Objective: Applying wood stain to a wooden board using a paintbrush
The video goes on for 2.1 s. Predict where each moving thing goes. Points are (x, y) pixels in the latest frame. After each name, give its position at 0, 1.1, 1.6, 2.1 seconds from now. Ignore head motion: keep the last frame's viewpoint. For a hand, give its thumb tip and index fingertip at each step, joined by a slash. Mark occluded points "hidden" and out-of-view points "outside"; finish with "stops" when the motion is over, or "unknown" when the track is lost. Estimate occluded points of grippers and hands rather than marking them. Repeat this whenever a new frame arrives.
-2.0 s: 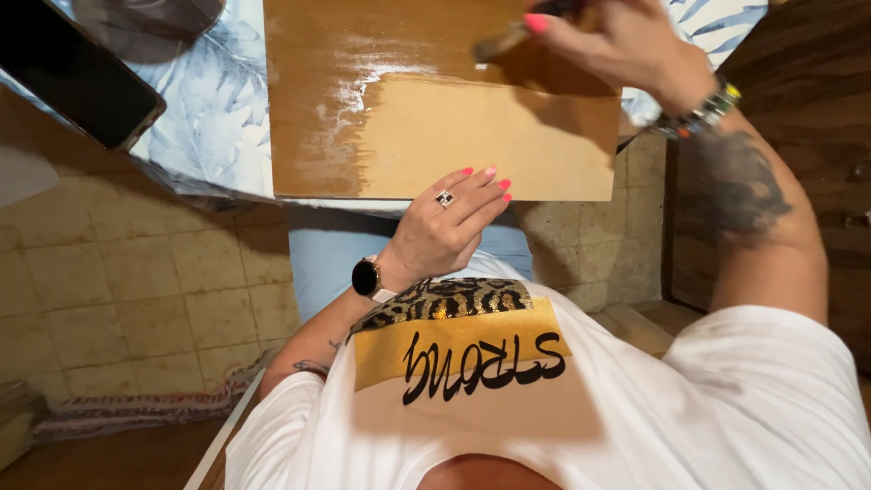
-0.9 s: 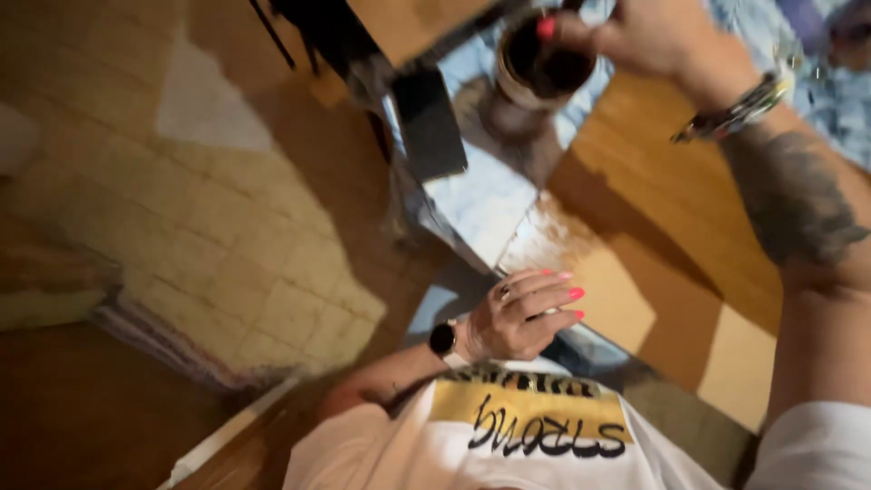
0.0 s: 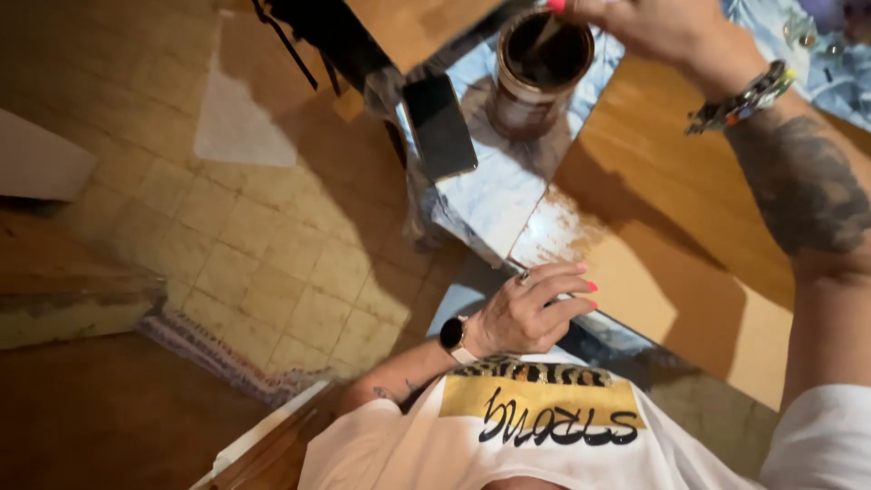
dark-handled paintbrush: (555, 19) (615, 4) (689, 103) (775, 217)
left hand: (560, 302)/(593, 300) (613, 346)/(640, 347) (622, 354)/(643, 358) (633, 378)/(650, 380)
right hand: (561, 4)/(589, 17) (802, 10)/(800, 24) unknown

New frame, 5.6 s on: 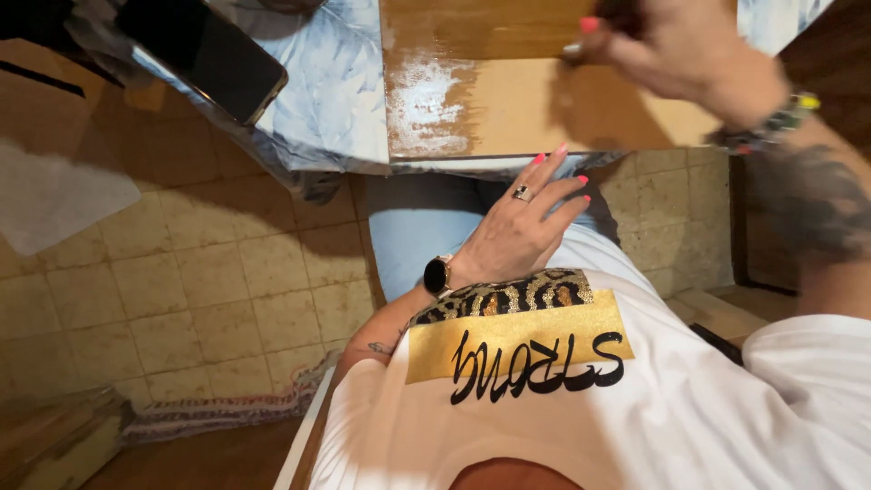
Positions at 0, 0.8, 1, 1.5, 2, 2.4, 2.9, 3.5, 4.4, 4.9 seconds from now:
dark-handled paintbrush: (612, 19) (723, 27) (614, 30) (545, 45) (548, 35) (534, 52) (602, 18) outside outside outside
left hand: (558, 219)/(584, 201) (558, 217)/(575, 210) (561, 216)/(576, 207) (551, 223)/(568, 210) (547, 227)/(565, 211) (549, 222)/(564, 211) (571, 208)/(578, 206) (564, 192)/(577, 189) stops
right hand: (589, 32)/(616, 33) (696, 34)/(705, 33) (588, 58)/(618, 44) (501, 67)/(510, 64) (521, 62)/(540, 67) (485, 74)/(494, 79) (524, 48)/(538, 31) (531, 27)/(555, 18) (456, 22)/(469, 10) outside

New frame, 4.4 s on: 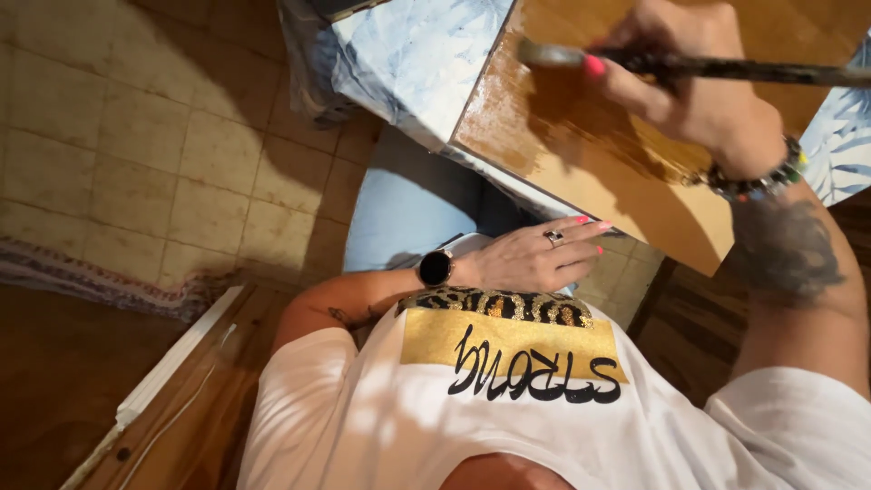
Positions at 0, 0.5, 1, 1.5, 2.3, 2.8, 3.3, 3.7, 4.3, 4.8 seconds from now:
dark-handled paintbrush: (687, 67) (717, 41) (824, 120) (672, 69) (712, 115) (794, 175) (736, 153) (795, 196) (819, 218) (813, 231)
left hand: (582, 258)/(586, 261) (586, 260)/(592, 263) (594, 269)/(597, 271) (601, 278)/(601, 279) (619, 287)/(620, 288) (611, 281)/(625, 279) (601, 275)/(617, 275) (610, 282)/(621, 280) stops
right hand: (594, 60)/(609, 54) (630, 35)/(646, 36) (750, 136)/(779, 129) (630, 89)/(634, 76) (656, 117)/(659, 112) (743, 185)/(762, 178) (684, 155)/(701, 155) (742, 198)/(769, 198) (777, 210)/(781, 211) (743, 204)/(746, 197)

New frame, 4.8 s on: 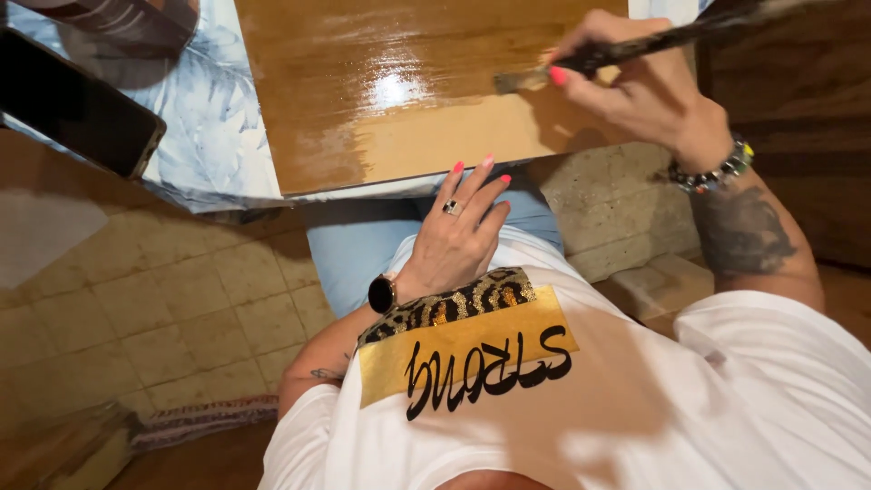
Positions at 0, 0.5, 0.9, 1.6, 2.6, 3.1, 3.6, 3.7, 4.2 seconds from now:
dark-handled paintbrush: (640, 46) (462, 15) (330, 46) outside outside outside outside outside outside
left hand: (495, 218)/(505, 208) (493, 226)/(501, 214) (493, 223)/(497, 213) (495, 224)/(496, 215) (500, 213)/(522, 181) (486, 205)/(507, 174) (500, 210)/(527, 180) stops
right hand: (554, 70)/(556, 60) (437, 39)/(440, 18) (307, 83)/(320, 57) (505, 16)/(555, 26) (545, 7)/(582, 6) (364, 20)/(392, 11) outside outside outside

